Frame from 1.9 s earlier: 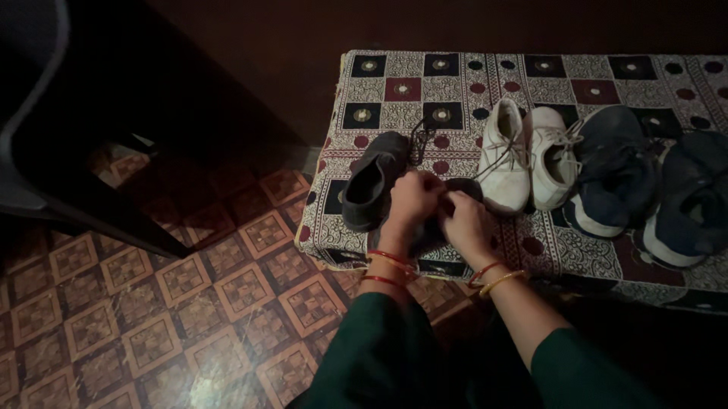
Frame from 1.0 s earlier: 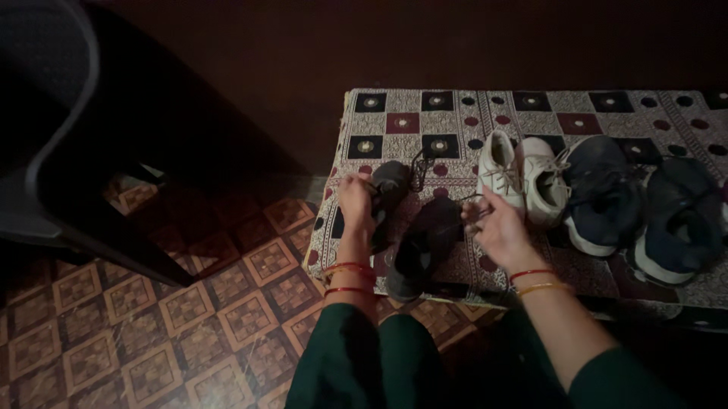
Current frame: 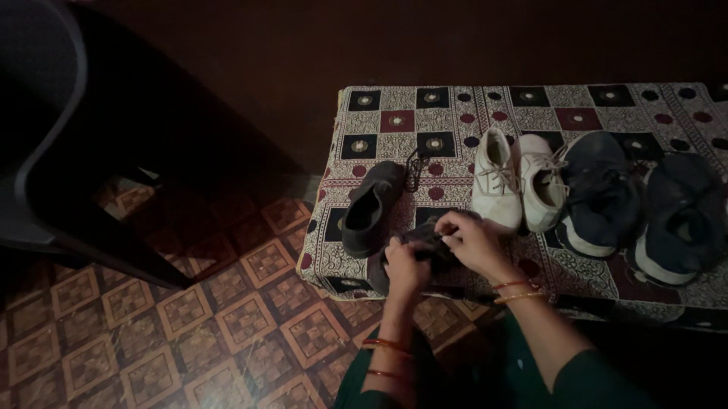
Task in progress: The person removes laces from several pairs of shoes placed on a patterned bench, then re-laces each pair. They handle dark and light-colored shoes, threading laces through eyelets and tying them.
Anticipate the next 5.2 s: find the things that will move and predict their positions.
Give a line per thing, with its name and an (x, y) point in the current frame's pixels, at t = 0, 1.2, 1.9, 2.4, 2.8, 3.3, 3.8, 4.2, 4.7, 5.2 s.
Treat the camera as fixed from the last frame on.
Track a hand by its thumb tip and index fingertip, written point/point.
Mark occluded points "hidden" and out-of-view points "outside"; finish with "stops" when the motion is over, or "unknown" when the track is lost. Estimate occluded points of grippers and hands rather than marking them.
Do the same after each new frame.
dark grey shoe: (423, 250) (434, 256) (435, 237) (432, 243) (434, 242) (438, 245) (439, 243) (429, 241) (428, 241) (436, 242)
black shoelace: (432, 239) (431, 242) (443, 229) (437, 226) (452, 225) (457, 226) (462, 236) (430, 238) (440, 242) (447, 236)
left hand: (425, 259)/(428, 248) (426, 255)/(433, 244) (438, 237)/(433, 223) (422, 238)/(425, 227) (432, 243)/(430, 224) (429, 248)/(426, 226) (425, 251)/(421, 230) (423, 251)/(420, 239) (427, 248)/(416, 234) (427, 246)/(416, 233)
right hand: (446, 241)/(441, 231) (438, 249)/(455, 251) (452, 224)/(448, 226) (441, 223)/(442, 232) (469, 223)/(459, 218) (470, 214)/(469, 225) (487, 226)/(494, 219) (432, 237)/(446, 242) (465, 232)/(452, 236) (456, 231)/(448, 244)

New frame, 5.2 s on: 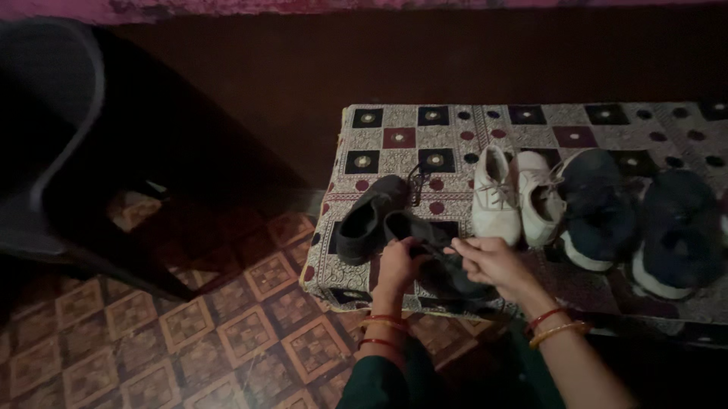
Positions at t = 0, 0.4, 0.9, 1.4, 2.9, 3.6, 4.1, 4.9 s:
black shoelace: (448, 250) (447, 255) (439, 272) (458, 252) (455, 257) (440, 250) (439, 249) (487, 214)
left hand: (428, 259)/(417, 246) (431, 257)/(420, 246) (437, 252)/(436, 244) (429, 255)/(437, 249) (432, 264)/(435, 256) (436, 271)/(428, 255) (426, 260)/(433, 249) (436, 267)/(429, 240)
right hand: (457, 244)/(449, 258) (458, 259)/(458, 275) (439, 317)/(432, 312) (470, 264)/(463, 252) (463, 252)/(464, 257) (445, 239)/(445, 253) (440, 247)/(442, 252) (493, 193)/(492, 213)

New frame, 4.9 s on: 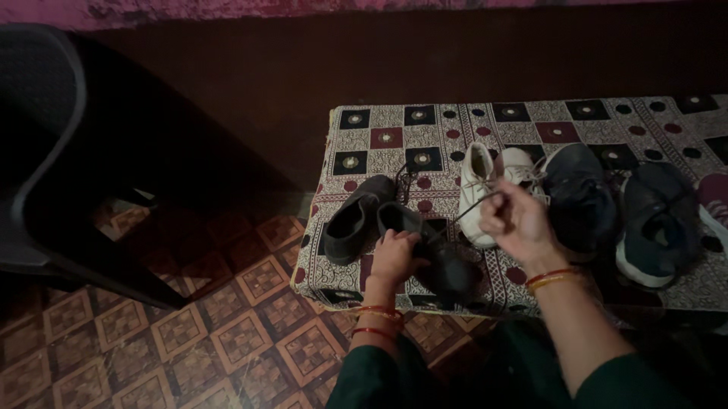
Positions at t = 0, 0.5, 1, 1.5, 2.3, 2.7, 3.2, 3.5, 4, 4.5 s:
black shoelace: (472, 208) (421, 238) (430, 239) (465, 247) (431, 246) (433, 246) (442, 249) (447, 249) (447, 241) (434, 234)
left hand: (425, 263)/(418, 237) (423, 249)/(420, 238) (421, 255)/(419, 242) (418, 258)/(419, 243) (421, 261)/(420, 247) (437, 263)/(424, 252) (435, 248)/(433, 249) (439, 252)/(432, 250) (439, 211)/(439, 215) (423, 227)/(434, 230)
right hand: (477, 188)/(477, 207) (428, 246)/(424, 234) (440, 241)/(437, 238) (478, 225)/(475, 219) (442, 252)/(434, 247) (441, 249)/(433, 247) (453, 258)/(448, 249) (456, 257)/(447, 247) (454, 244)/(454, 233) (438, 248)/(438, 233)

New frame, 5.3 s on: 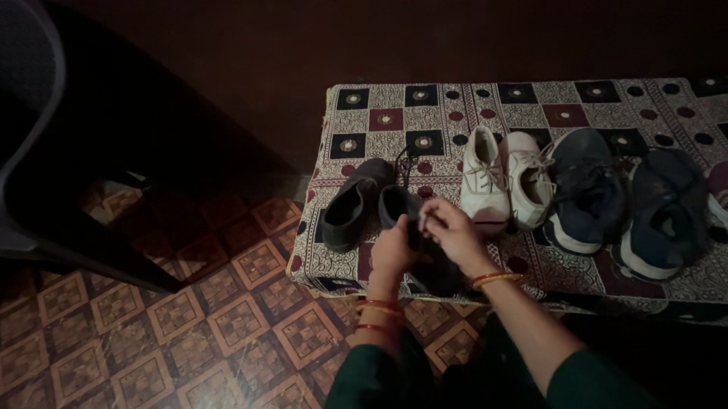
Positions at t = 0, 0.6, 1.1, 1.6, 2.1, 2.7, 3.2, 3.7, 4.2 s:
black shoelace: (430, 222) (445, 214) (442, 218) (452, 245) (436, 230) (474, 217) (466, 216) (462, 224) (494, 218)
left hand: (427, 256)/(405, 221) (424, 245)/(402, 220) (430, 241)/(408, 217) (421, 228)/(424, 205) (431, 226)/(424, 216) (426, 227)/(405, 207) (420, 243)/(424, 240) (410, 256)/(422, 247) (407, 253)/(410, 241)
right hand: (425, 217)/(423, 213) (441, 199)/(441, 199) (453, 203)/(450, 218) (462, 266)/(468, 274) (435, 245)/(434, 239) (492, 196)/(490, 188) (447, 243)/(446, 235) (437, 248)/(440, 244) (598, 184)/(605, 166)

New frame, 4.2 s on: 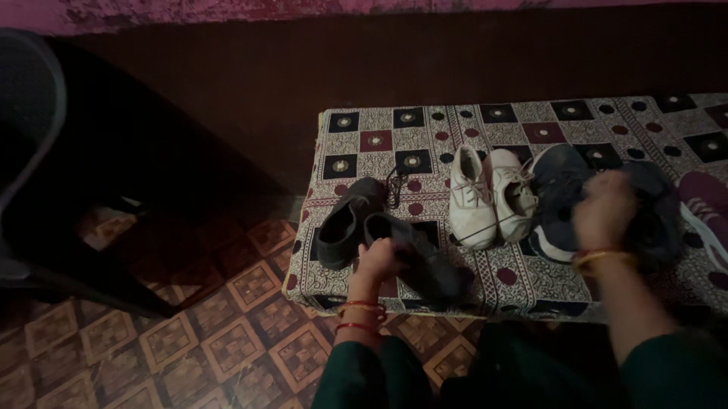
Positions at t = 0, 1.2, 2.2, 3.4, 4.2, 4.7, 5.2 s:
dark grey shoe: (417, 257) (427, 251) (423, 252) (411, 249) (415, 221) (408, 207) (407, 221)
black shoelace: (395, 185) (395, 185) (395, 185) (395, 185) (438, 102) (430, 140) (434, 145)
black shoelace: (489, 231) (454, 231) (441, 229) (409, 171) (440, 106) (431, 142) (434, 145)
left hand: (405, 267)/(409, 255) (425, 259)/(434, 231) (430, 261)/(423, 252) (427, 257)/(411, 250) (428, 241)/(415, 228) (409, 202)/(400, 212) (372, 217)/(361, 214)
right hand: (587, 196)/(593, 179) (465, 222)/(466, 220) (437, 223)/(441, 227) (410, 176)/(400, 149) (448, 97)/(439, 97) (433, 156)/(431, 141) (415, 230)/(427, 201)

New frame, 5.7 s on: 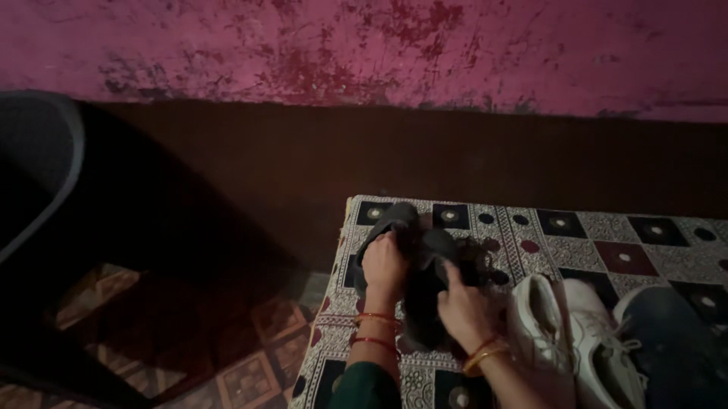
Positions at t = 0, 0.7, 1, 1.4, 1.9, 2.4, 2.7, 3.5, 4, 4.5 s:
white lace-up shoe: (539, 335) (539, 335) (538, 367) (534, 391) outside outside outside outside outside outside
left hand: (399, 244)/(395, 241) (400, 254)/(390, 241) (460, 338)/(455, 321) outside/(506, 366) outside outside outside outside outside outside
right hand: (443, 294)/(450, 261) (443, 285)/(452, 265) (532, 347)/(538, 317) (546, 388)/(537, 355) outside outside outside outside outside outside

